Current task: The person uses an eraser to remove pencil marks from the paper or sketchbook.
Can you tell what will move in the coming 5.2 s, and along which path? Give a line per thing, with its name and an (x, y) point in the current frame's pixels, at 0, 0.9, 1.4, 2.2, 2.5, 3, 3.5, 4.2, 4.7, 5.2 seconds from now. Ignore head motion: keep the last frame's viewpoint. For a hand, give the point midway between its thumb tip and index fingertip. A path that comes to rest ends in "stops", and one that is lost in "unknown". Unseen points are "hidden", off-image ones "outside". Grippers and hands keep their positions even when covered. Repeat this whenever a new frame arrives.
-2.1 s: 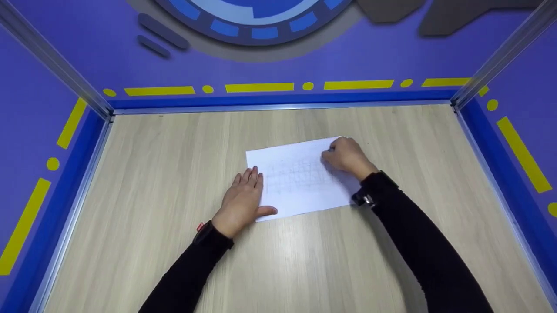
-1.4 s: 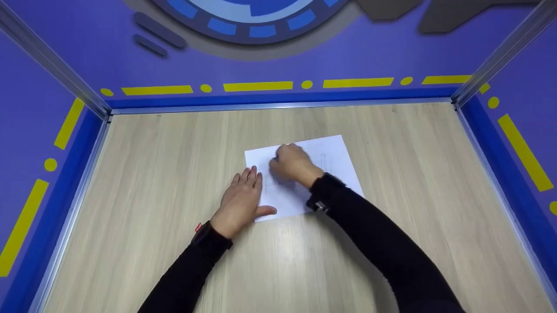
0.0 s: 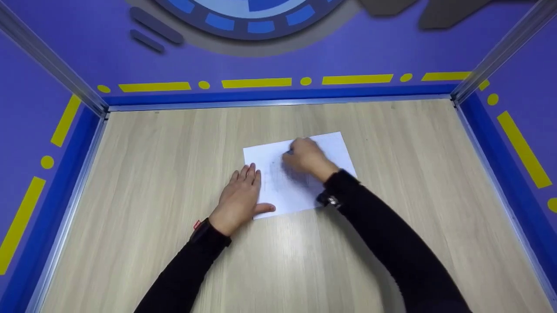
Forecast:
small blue eraser: (290, 152) (332, 146) (307, 149) (299, 152) (333, 148) (300, 152) (268, 157) (340, 151) (284, 154) (274, 156)
right hand: (294, 162) (333, 157) (311, 158) (303, 163) (335, 159) (305, 161) (275, 167) (342, 162) (286, 164) (278, 167)

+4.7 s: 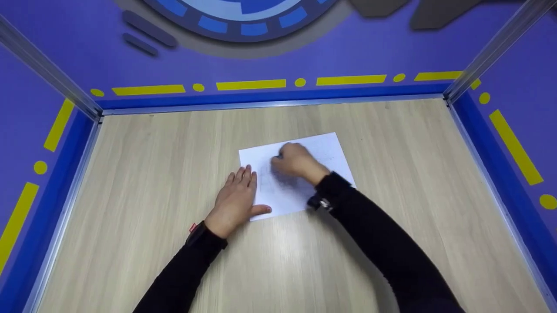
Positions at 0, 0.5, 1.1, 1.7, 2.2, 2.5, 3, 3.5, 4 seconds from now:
small blue eraser: (279, 156) (269, 158) (333, 152) (267, 160) (307, 152) (335, 151) (294, 152) (273, 153) (337, 146)
right hand: (282, 166) (273, 169) (336, 162) (273, 168) (310, 164) (338, 161) (297, 161) (279, 164) (338, 156)

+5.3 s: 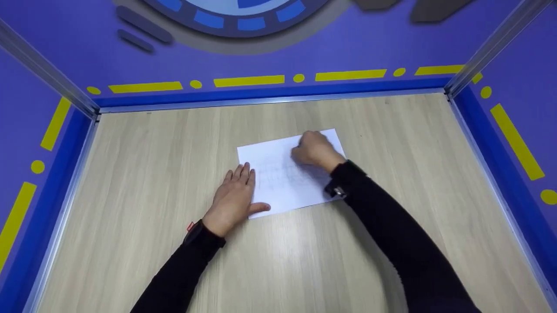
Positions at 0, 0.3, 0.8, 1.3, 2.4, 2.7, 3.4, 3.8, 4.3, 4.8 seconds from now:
small blue eraser: (299, 146) (314, 146) (256, 152) (283, 146) (259, 161) (300, 154) (299, 157) (259, 158) (317, 154) (314, 153)
right hand: (304, 158) (318, 154) (262, 161) (286, 155) (265, 169) (303, 163) (303, 166) (265, 168) (318, 164) (316, 162)

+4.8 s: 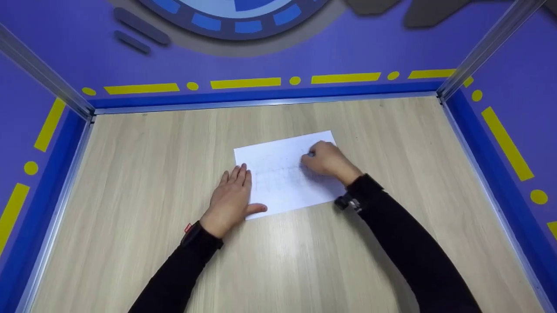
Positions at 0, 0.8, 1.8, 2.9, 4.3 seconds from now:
small blue eraser: (310, 155) (307, 157) (257, 163) (293, 158) (306, 158)
right hand: (312, 163) (308, 168) (263, 172) (295, 168) (307, 168)

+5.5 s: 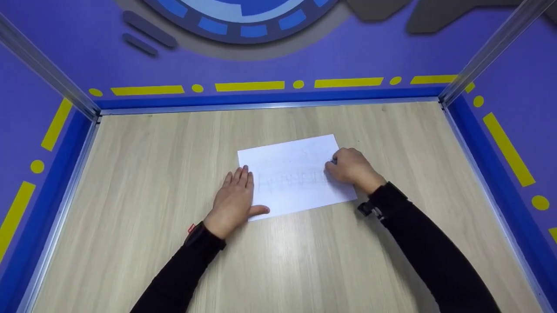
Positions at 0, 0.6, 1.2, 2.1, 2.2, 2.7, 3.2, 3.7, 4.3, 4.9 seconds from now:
small blue eraser: (333, 162) (258, 169) (328, 162) (258, 162) (261, 163) (328, 155) (322, 154) (259, 160) (337, 148) (264, 163)
right hand: (335, 169) (264, 178) (327, 171) (264, 172) (267, 172) (327, 165) (321, 164) (264, 167) (339, 157) (268, 171)

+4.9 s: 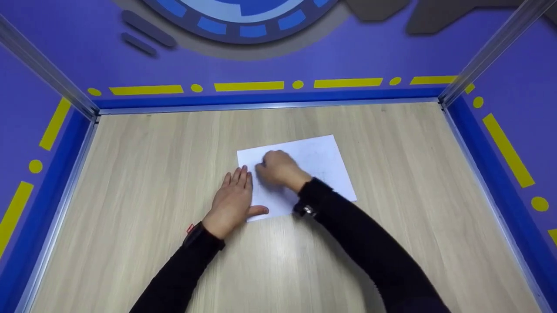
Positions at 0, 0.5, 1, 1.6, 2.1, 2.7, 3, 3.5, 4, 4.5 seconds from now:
small blue eraser: (263, 163) (290, 157) (299, 156) (302, 159) (304, 161) (256, 165) (287, 159) (284, 161) (267, 158) (302, 156)
right hand: (267, 172) (293, 167) (301, 165) unknown

